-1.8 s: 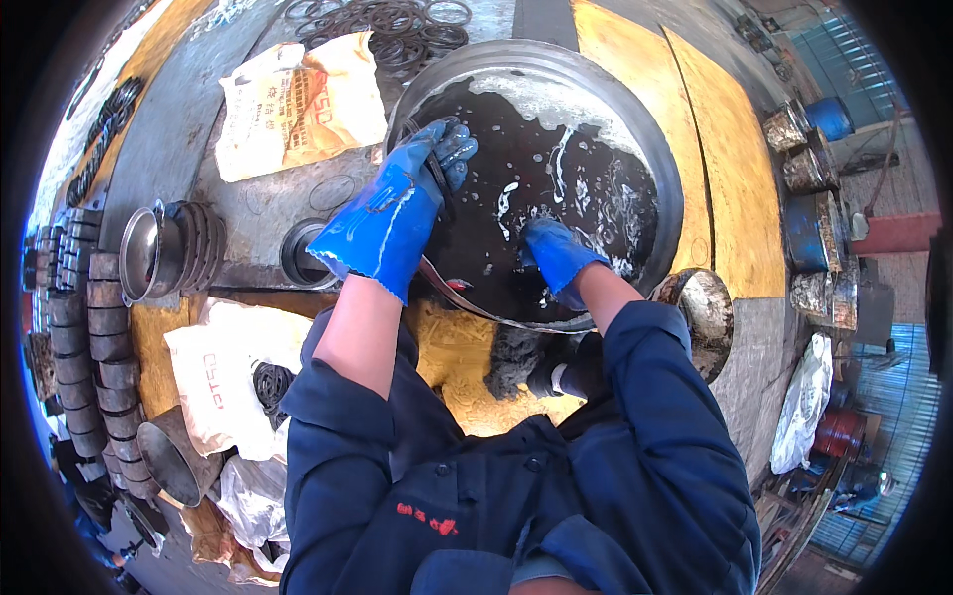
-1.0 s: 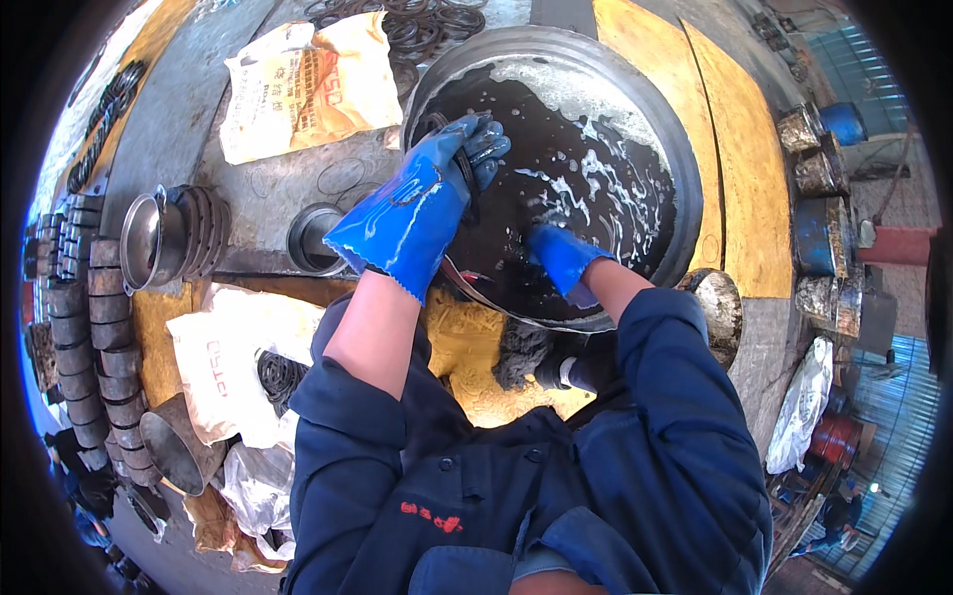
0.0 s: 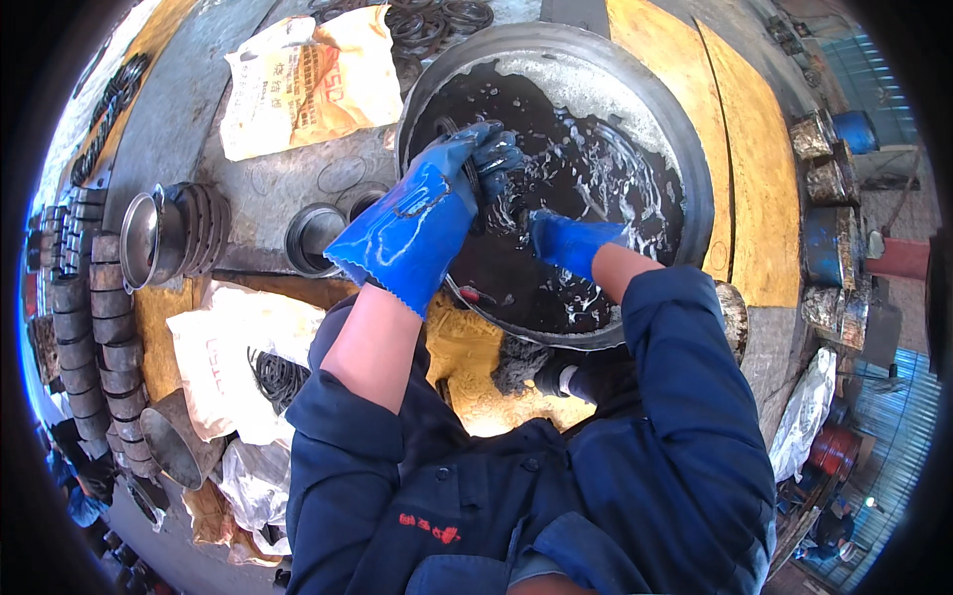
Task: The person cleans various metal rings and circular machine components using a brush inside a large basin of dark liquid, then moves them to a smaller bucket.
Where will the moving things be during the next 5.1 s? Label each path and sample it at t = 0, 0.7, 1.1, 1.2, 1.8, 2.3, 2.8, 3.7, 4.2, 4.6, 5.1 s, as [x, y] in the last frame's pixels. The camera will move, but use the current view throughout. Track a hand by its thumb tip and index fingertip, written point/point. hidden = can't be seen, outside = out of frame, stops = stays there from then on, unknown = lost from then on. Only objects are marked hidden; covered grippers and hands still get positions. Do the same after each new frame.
stack of dark metal rings: [471, 176] [476, 173] [478, 174] [476, 176] [461, 150] [496, 163] [489, 195] [469, 191] [489, 200] [514, 212] [518, 200]
large thin metal ring: hidden hidden hidden hidden [566, 212] [567, 184] [631, 231] hidden hidden [752, 310] [595, 194]
loose bunch of black rings: hidden hidden hidden hidden hidden hidden [731, 370] [683, 317] [715, 351] [776, 324] [633, 222]
left hand: [474, 132]/[490, 128] [486, 135]/[502, 133] [487, 131]/[504, 130] [486, 132]/[501, 128] [484, 143]/[500, 133] [504, 170]/[520, 157] [500, 152]/[518, 154] [464, 170]/[469, 170] [486, 177]/[497, 171] [530, 176]/[540, 181] [535, 205]/[544, 205]
right hand: [541, 257]/[546, 250] [566, 283]/[570, 277] [559, 272]/[565, 269] [560, 266]/[566, 263] [604, 214]/[605, 205] [625, 231]/[618, 217] [666, 222]/[638, 208] [674, 331]/[685, 326] [716, 354]/[719, 347] [777, 313]/[776, 309] [656, 184]/[650, 171]

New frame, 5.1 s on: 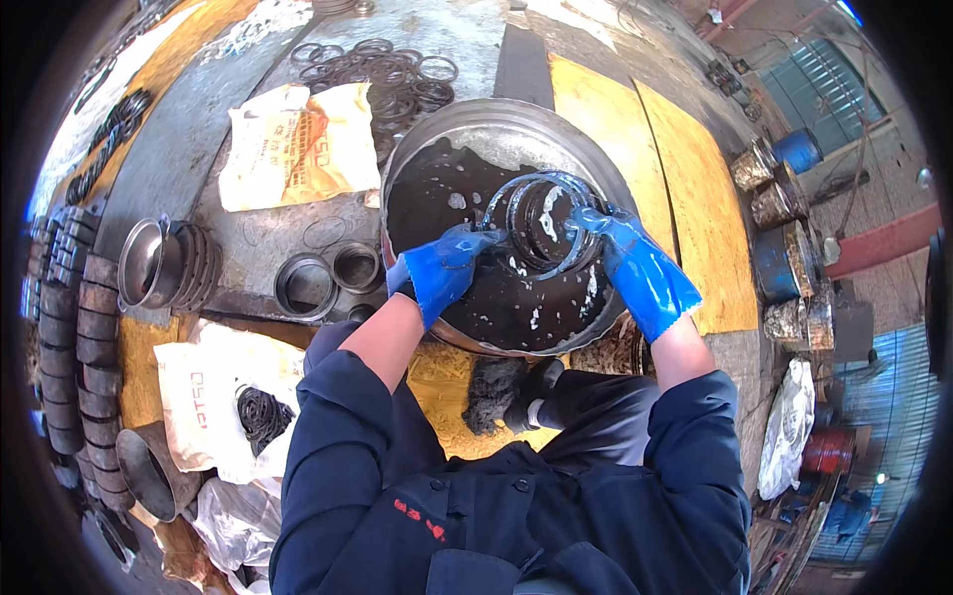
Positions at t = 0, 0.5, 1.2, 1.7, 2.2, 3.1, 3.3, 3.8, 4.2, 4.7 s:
stack of dark metal rings: [474, 238] [466, 216] [490, 242] [482, 230] [468, 227] [448, 211] [444, 214] [449, 184] [448, 179] [456, 186]
large thin metal ring: [533, 226] [508, 228] [562, 226] [551, 240] [542, 232] hidden hidden hidden hidden hidden
loose bunch of black rings: [551, 220] [601, 227] [564, 228] [552, 242] [556, 245] [561, 186] [529, 156] hidden hidden hidden
brush with red-tipped black handle: [434, 289] [434, 289] [434, 289] [434, 289] [434, 289] [434, 289] [434, 289] [434, 289] [434, 289] [486, 283]
left hand: [487, 240]/[495, 242] [470, 213]/[481, 208] [505, 215]/[517, 219] [502, 233]/[503, 228] [486, 224]/[495, 221] [475, 209]/[475, 202] [465, 212]/[467, 205] [458, 202]/[459, 195] [458, 202]/[453, 196] [473, 193]/[471, 195]
right hand: [580, 209]/[576, 203] [616, 209]/[614, 202] [616, 206]/[610, 207] [591, 232]/[581, 231] [592, 220]/[580, 217] [572, 181]/[560, 178] [562, 167]/[552, 166] [569, 188]/[547, 188] [513, 266]/[506, 265] [463, 288]/[460, 270]

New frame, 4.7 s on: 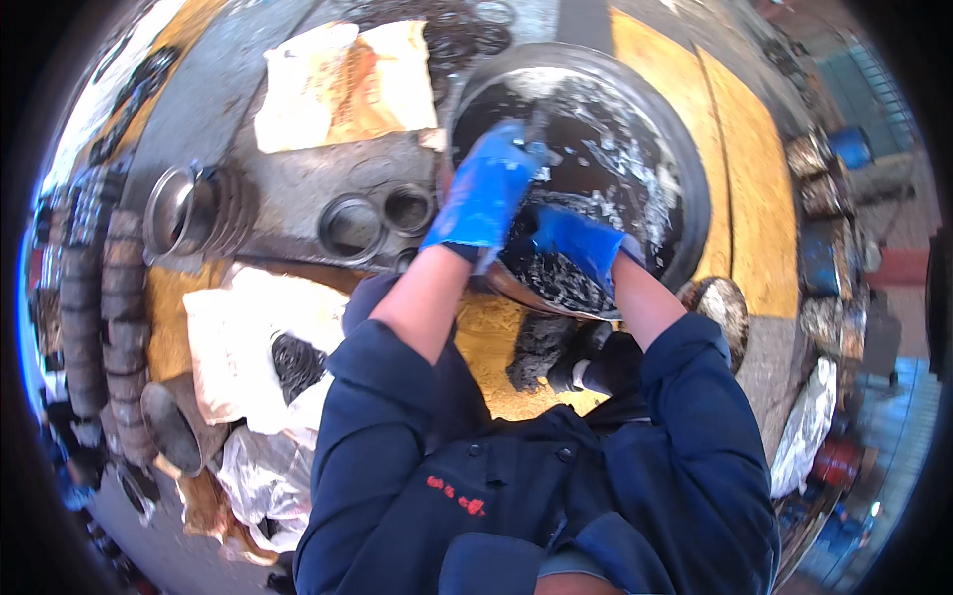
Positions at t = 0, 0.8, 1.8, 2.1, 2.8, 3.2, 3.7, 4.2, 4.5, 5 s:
stack of dark metal rings: [533, 134] [594, 172] [568, 240] [562, 237] [525, 243] [545, 245] [592, 225] [549, 238] [577, 237] [564, 235]
brush with red-tipped black handle: [557, 232] [634, 242] [640, 220] [632, 223] [633, 207] [639, 215] [661, 221] [617, 205] [630, 214] [625, 215]
left hand: [552, 144]/[547, 146] [598, 187]/[606, 176] [555, 244]/[550, 224] [564, 218]/[558, 226] [532, 184]/[539, 212] [553, 205]/[558, 221] [578, 245]/[578, 241] [554, 249]/[565, 241] [549, 246]/[555, 240] [570, 252]/[577, 241]
right hand: [523, 242]/[520, 222] [610, 256]/[617, 245] [593, 208]/[583, 209] [592, 218]/[592, 221] [583, 207]/[575, 204] [593, 207]/[584, 209] [627, 209]/[625, 213] [589, 208]/[582, 208] [613, 207]/[605, 204] [603, 214]/[601, 215]

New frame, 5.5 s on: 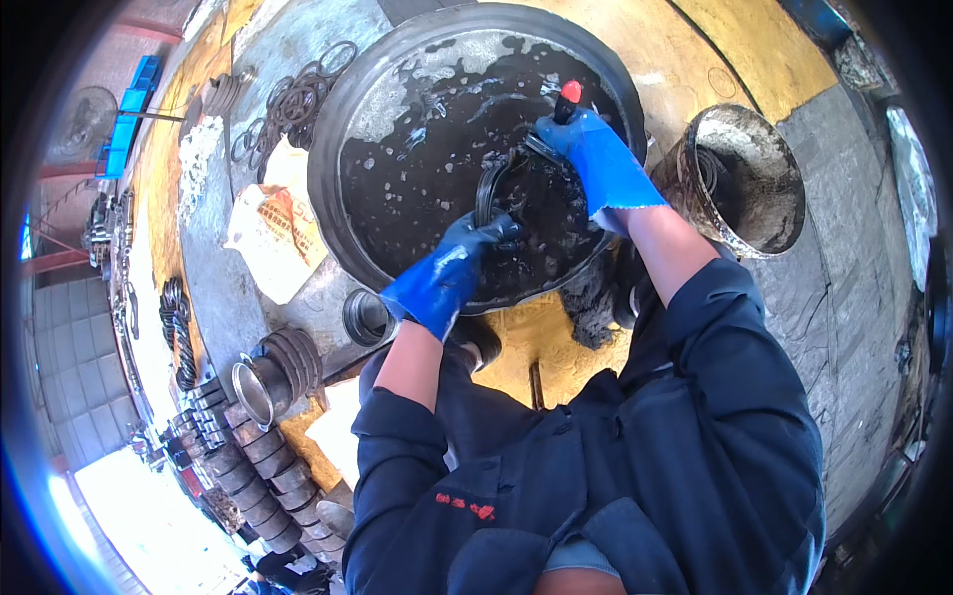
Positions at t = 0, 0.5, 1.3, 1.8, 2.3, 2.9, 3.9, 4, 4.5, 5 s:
stack of dark metal rings: [509, 196] [473, 234] [480, 233] [475, 233] [472, 232] [491, 225] [471, 230] [470, 236] [483, 231] [474, 236]
brush with red-tipped black handle: [554, 125] [488, 167] [516, 151] [507, 139] [494, 155] [514, 154] [493, 153] [477, 163] [509, 154] [501, 146]
left hand: [506, 215]/[512, 208] [456, 249]/[463, 227] [485, 230]/[488, 220] [462, 241]/[472, 226] [467, 247]/[468, 230] [481, 231]/[487, 221] [465, 239]/[469, 225] [462, 245]/[463, 230] [483, 230]/[488, 219] [472, 241]/[479, 232]
right hand: [540, 121]/[553, 125] [463, 178]/[469, 178] [504, 158]/[520, 153] [489, 142]/[494, 144] [477, 160]/[484, 157] [502, 160]/[515, 154] [469, 166]/[477, 167] [460, 177]/[462, 178] [502, 164]/[517, 160] [479, 150]/[479, 153]

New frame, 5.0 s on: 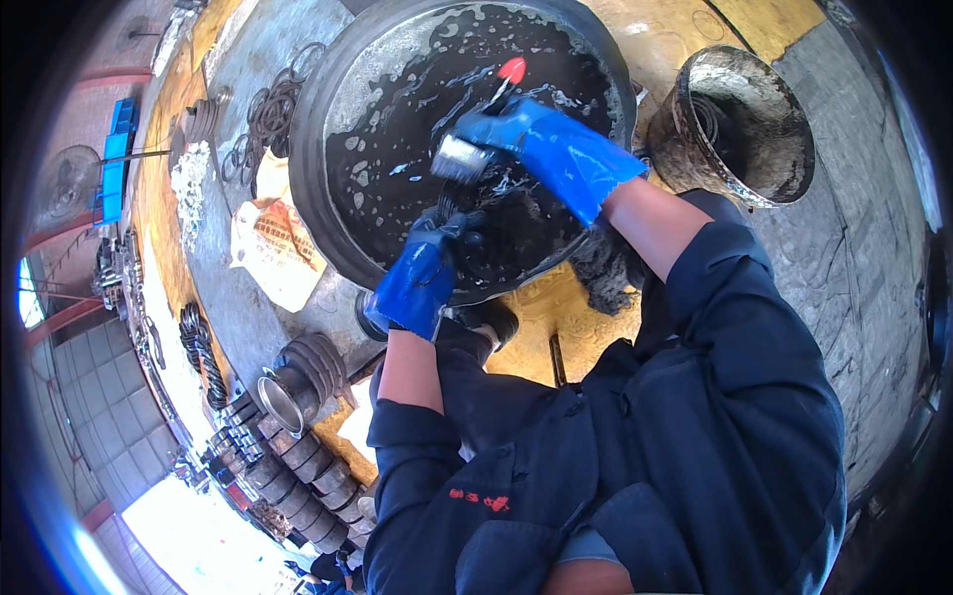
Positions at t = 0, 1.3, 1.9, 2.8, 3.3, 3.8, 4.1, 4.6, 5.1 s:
stack of dark metal rings: [468, 220] [478, 170] [452, 221] [469, 180] [448, 230] [449, 226] [459, 211] [472, 176] [457, 219]
brush with red-tipped black handle: [481, 122] [515, 87] [460, 149] [498, 96] [446, 158] [452, 145] [479, 133] [521, 86] [463, 152]
left hand: [466, 226]/[473, 215] [482, 196]/[485, 183] [453, 234]/[459, 218] [480, 197]/[484, 188] [434, 245]/[438, 234] [458, 229]/[455, 219] [462, 213]/[467, 207] [481, 197]/[486, 187] [449, 228]/[453, 216]
right hand: [458, 130]/[459, 134] [496, 91]/[510, 89] [448, 165]/[454, 163] [478, 105]/[489, 103] [422, 176]/[426, 179] [440, 159]/[446, 161] [466, 146]/[475, 139] [501, 91]/[509, 92] [440, 176]/[446, 174]

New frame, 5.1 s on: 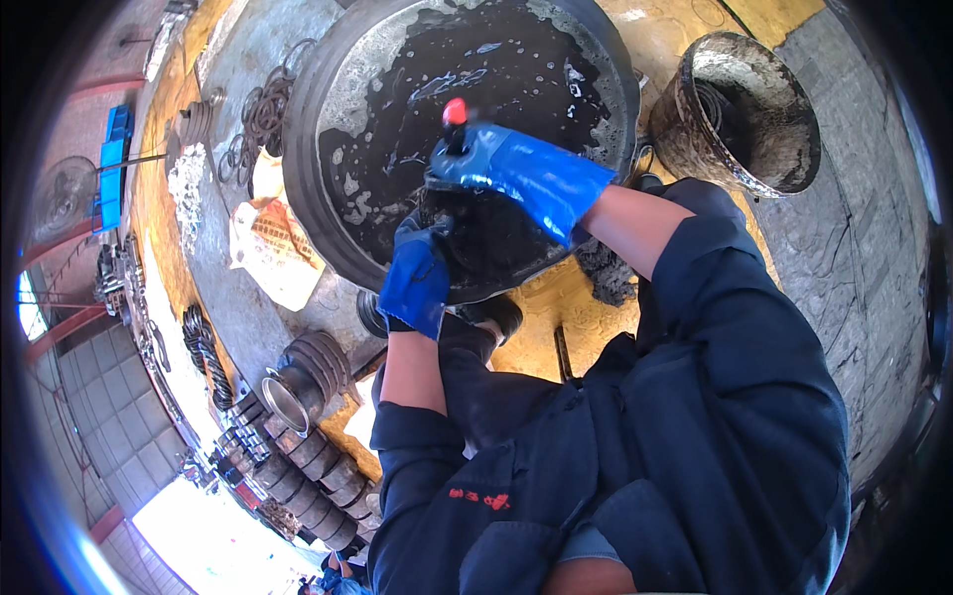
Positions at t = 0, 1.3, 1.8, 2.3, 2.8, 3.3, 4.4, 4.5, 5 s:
stack of dark metal rings: [447, 220] [446, 215] [450, 201] [458, 198] [443, 189] [439, 208] [456, 185] [454, 207] [430, 226]
brush with red-tipped black handle: [450, 152] [480, 103] [468, 120] [479, 124] [495, 90] [457, 133] [502, 83] [482, 104] [442, 134]
left hand: [439, 230]/[444, 217] [448, 215]/[459, 205] [454, 216]/[459, 209] [462, 212]/[466, 206] [453, 214]/[460, 205] [445, 225]/[452, 209] [457, 195]/[468, 190] [447, 207]/[457, 200] [448, 210]/[453, 200]
right hand: [427, 177]/[434, 175] [458, 111]/[465, 110] [452, 132]/[462, 131] [462, 136]/[479, 130] [472, 98]/[484, 97] [445, 144]/[452, 140] [475, 88]/[485, 94] [456, 113]/[465, 117] [442, 138]/[450, 133]

